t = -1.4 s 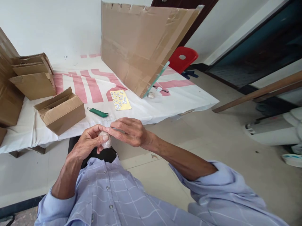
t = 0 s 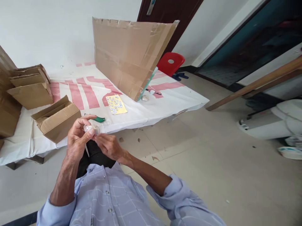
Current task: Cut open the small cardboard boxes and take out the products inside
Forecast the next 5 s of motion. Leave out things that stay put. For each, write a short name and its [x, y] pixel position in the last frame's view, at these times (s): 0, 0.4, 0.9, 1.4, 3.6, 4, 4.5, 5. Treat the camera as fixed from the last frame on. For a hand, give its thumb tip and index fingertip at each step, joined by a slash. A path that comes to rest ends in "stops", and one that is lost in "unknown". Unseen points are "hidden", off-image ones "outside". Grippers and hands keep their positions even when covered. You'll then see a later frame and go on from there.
crumpled ball of clear tape: [92, 130] [94, 131] [93, 132] [95, 134] [126, 104] stops
small cardboard box: [58, 120] [58, 120] [58, 120] [58, 120] [60, 121] [59, 123] [60, 127] [66, 127]
green can: hidden hidden hidden hidden hidden [63, 124] [63, 130] [67, 129]
left hand: [95, 129]/[89, 127] [99, 131]/[93, 129] [99, 133]/[94, 130] [100, 131]/[99, 130] [38, 123]/[44, 123] [53, 136]/[46, 124] [54, 141]/[50, 124] [56, 142]/[49, 122]
right hand: [96, 140]/[91, 140] [102, 135]/[97, 125] [100, 134]/[96, 134] [100, 130]/[99, 139] [118, 119]/[119, 115] [90, 112]/[88, 106] [71, 129]/[71, 130] [73, 131]/[64, 127]

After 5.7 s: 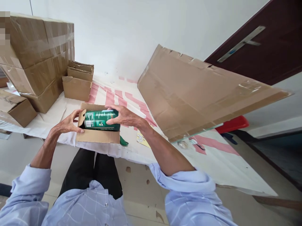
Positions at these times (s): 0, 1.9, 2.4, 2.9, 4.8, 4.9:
small cardboard box: [99, 128] [98, 124] [98, 124] [87, 116] [77, 96] [76, 96]
green can: [101, 120] [104, 93] [79, 79] [78, 97] hidden hidden
green utility knife: [123, 142] [123, 142] [123, 142] [123, 142] [120, 130] [120, 130]
left hand: [83, 132]/[85, 111] [101, 77]/[98, 86] [70, 69]/[70, 74] [74, 90]/[70, 94] [79, 109]/[75, 113] [79, 108]/[75, 113]

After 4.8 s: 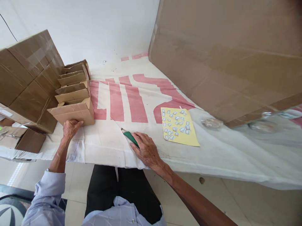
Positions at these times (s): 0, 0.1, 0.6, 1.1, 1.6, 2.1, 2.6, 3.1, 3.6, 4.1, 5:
small cardboard box: [73, 109] [72, 110] [76, 95] [80, 96] [75, 102] stops
green utility knife: [131, 137] [131, 138] [131, 138] [132, 141] [131, 143] [131, 143] [131, 143] [131, 143] [131, 142] [133, 139] [118, 147]
small cardboard box: [23, 139] [23, 139] [23, 139] [23, 139] [23, 139] [29, 141] [55, 141] [87, 140] [99, 141] [102, 142] [104, 147]
left hand: [81, 121]/[79, 126] [81, 120]/[79, 126] [82, 105]/[81, 109] [92, 108]/[90, 104] [26, 141]/[20, 136] [33, 145]/[27, 140] unknown
right hand: [132, 142]/[129, 134] [132, 143]/[129, 135] [133, 142]/[130, 135] [133, 143]/[131, 137] [133, 145]/[131, 139] [133, 145]/[131, 138] [133, 144]/[131, 138] [133, 144]/[131, 139] [133, 143]/[130, 137] [137, 140]/[133, 136] [123, 143]/[122, 141]

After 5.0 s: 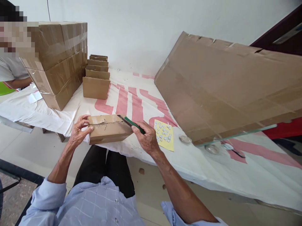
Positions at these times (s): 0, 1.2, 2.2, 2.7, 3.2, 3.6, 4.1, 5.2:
green utility knife: [132, 124] [145, 113] [137, 140] stops
left hand: [94, 128]/[91, 127] [97, 135]/[94, 120] [95, 126]/[94, 122] [96, 123]/[95, 121] [98, 123]/[97, 120] [98, 122]/[98, 120] [98, 122]/[98, 123] [99, 127]/[98, 122]
right hand: [132, 126]/[129, 126] [141, 116]/[138, 114] [98, 117]/[97, 120] [97, 114]/[102, 119] [99, 110]/[107, 111] [99, 111]/[103, 111] [97, 107]/[102, 107] [121, 100]/[123, 110]

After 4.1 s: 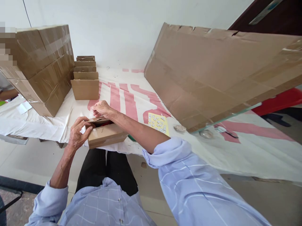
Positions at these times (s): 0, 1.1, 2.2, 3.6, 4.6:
crumpled ball of clear tape: [180, 129] [180, 129] [180, 129] hidden [186, 135]
small cardboard box: [107, 133] [109, 131] [109, 122] stops
left hand: [91, 126]/[91, 127] [92, 131]/[91, 126] [129, 136]/[124, 133] [189, 123]/[194, 122] [187, 133]/[183, 133]
right hand: [88, 110]/[93, 110] [108, 102]/[113, 111] [125, 129]/[125, 135] [217, 160]/[204, 161] [205, 150]/[197, 152]

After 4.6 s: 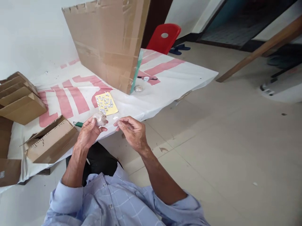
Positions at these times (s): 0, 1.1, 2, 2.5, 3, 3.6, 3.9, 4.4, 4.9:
crumpled ball of clear tape: [100, 119] [98, 129] [100, 126] [121, 105] [120, 108] stops
small cardboard box: [51, 141] [51, 141] [51, 141] [51, 141] [53, 145] [59, 146] [61, 143] [60, 142] [63, 144]
red and black packaged product: hidden hidden hidden hidden hidden [58, 147] [63, 145] [62, 144] [66, 141]
left hand: [96, 119]/[102, 117] [97, 134]/[99, 128] [98, 130]/[101, 123] [36, 152]/[36, 148] [35, 151]/[42, 143] [54, 163]/[42, 140] [54, 162]/[42, 139] [52, 160]/[42, 139] [63, 172]/[45, 137]
right hand: [116, 122]/[117, 125] [91, 131]/[98, 136] [95, 129]/[96, 130] [117, 100]/[122, 105] [64, 136]/[63, 131] [65, 144]/[63, 144] [65, 138]/[66, 140] [64, 136]/[67, 139] [64, 135]/[66, 138]

